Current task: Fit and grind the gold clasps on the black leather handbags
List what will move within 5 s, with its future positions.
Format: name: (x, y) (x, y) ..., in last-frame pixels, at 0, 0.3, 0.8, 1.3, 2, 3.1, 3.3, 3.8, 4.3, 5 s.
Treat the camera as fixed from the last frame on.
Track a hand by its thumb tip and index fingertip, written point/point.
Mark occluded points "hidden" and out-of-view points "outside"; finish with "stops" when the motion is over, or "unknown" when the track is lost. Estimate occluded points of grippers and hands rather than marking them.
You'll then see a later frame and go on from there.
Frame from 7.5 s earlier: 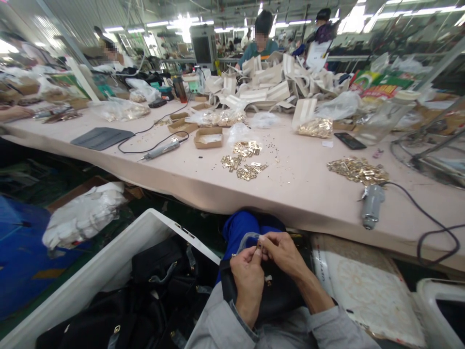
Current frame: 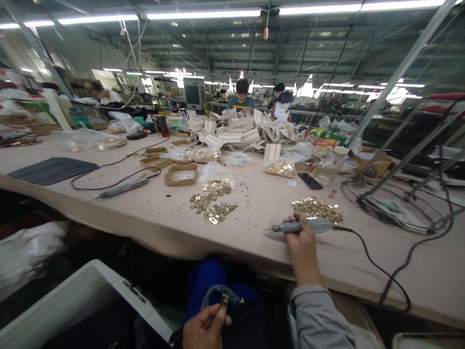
grey corded electric driver: (304, 227) (307, 239) (302, 236) (303, 236) (308, 233) (311, 234) (310, 233) (316, 237) (315, 235) (313, 234)
black leather handbag: (243, 332) outside stops
left hand: (226, 305)/(226, 311) (230, 307)/(230, 314) (229, 309)/(230, 320) (228, 308)/(230, 321) (229, 308)/(229, 318) (229, 309)/(230, 315) (229, 309)/(229, 316) (229, 310)/(229, 319) (229, 310)/(228, 315) (228, 312)/(227, 315)
right hand: (301, 213)/(300, 214) (306, 223)/(305, 224) (298, 221)/(300, 225) (297, 223)/(302, 226) (305, 219)/(307, 222) (311, 219)/(312, 225) stops

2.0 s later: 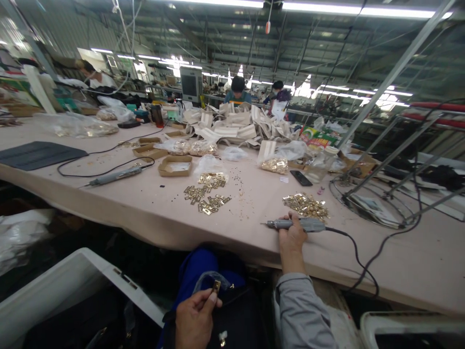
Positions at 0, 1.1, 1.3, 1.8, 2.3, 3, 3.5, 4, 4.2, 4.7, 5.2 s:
grey corded electric driver: (296, 225) (299, 226) (299, 225) (304, 229) (303, 227) (301, 226) (294, 257) (273, 272) (271, 272) (269, 274) (263, 278)
black leather handbag: (230, 325) (231, 323) (230, 324) (230, 324) (230, 325) (230, 325) (230, 343) outside outside outside outside
gold clasp: (216, 287) (217, 286) (217, 287) (217, 286) (217, 287) (217, 286) (222, 293) (222, 295) (222, 294) (222, 294) (225, 301)
left hand: (221, 289)/(220, 298) (221, 289)/(220, 296) (220, 289)/(220, 297) (220, 290)/(220, 299) (220, 290)/(219, 296) (219, 292)/(218, 296) (221, 296)/(226, 304) (222, 299)/(227, 305) (222, 299)/(227, 306) (221, 299)/(227, 307) (226, 303)/(230, 310)
right hand: (294, 212)/(297, 215) (300, 212)/(301, 218) (300, 211)/(300, 217) (303, 214)/(303, 218) (301, 214)/(303, 218) (300, 213)/(302, 218) (287, 241)/(289, 242) (258, 260)/(262, 256) (256, 260)/(260, 256) (250, 264)/(257, 258) (229, 280)/(240, 267)

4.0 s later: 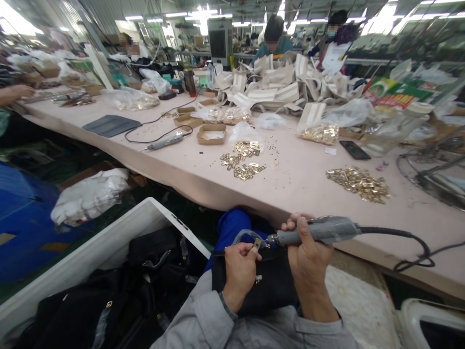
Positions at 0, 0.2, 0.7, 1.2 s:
grey corded electric driver: (316, 233) (313, 233) (312, 233) (305, 235)
right hand: (300, 219)/(303, 218) (297, 219)/(301, 218) (292, 222)/(298, 219) (269, 231)/(280, 223)

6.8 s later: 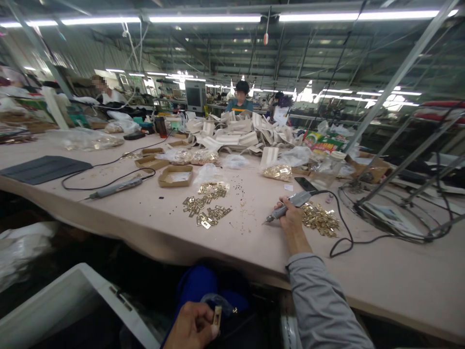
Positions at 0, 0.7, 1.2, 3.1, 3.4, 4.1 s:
grey corded electric driver: (289, 206) (288, 206) (291, 206) hidden (298, 286) (267, 312)
black leather handbag: (236, 334) (236, 333) (235, 333) hidden outside outside
gold clasp: (217, 316) (216, 317) (215, 315) hidden (208, 319) (214, 327)
left hand: (215, 330)/(214, 329) (219, 323)/(213, 326) (219, 319)/(217, 322) unknown

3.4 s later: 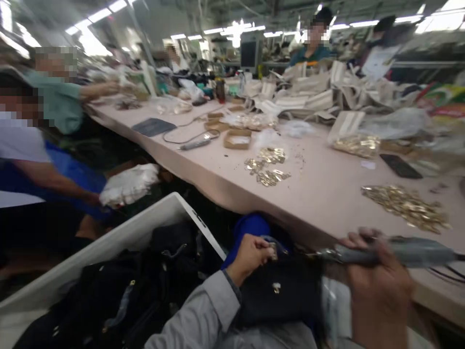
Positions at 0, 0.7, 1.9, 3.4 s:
grey corded electric driver: (389, 254) (344, 260) (316, 260) (421, 308)
black leather handbag: (279, 291) (280, 299) (276, 301) (285, 302)
gold clasp: (272, 249) (279, 255) (277, 261) (289, 271)
left hand: (279, 252)/(274, 255) (281, 256)/(278, 259) (279, 262)/(279, 270) (289, 279)/(288, 279)
right hand: (372, 234)/(365, 228) (324, 245)/(331, 243) (276, 257)/(285, 255) (396, 287)/(391, 288)

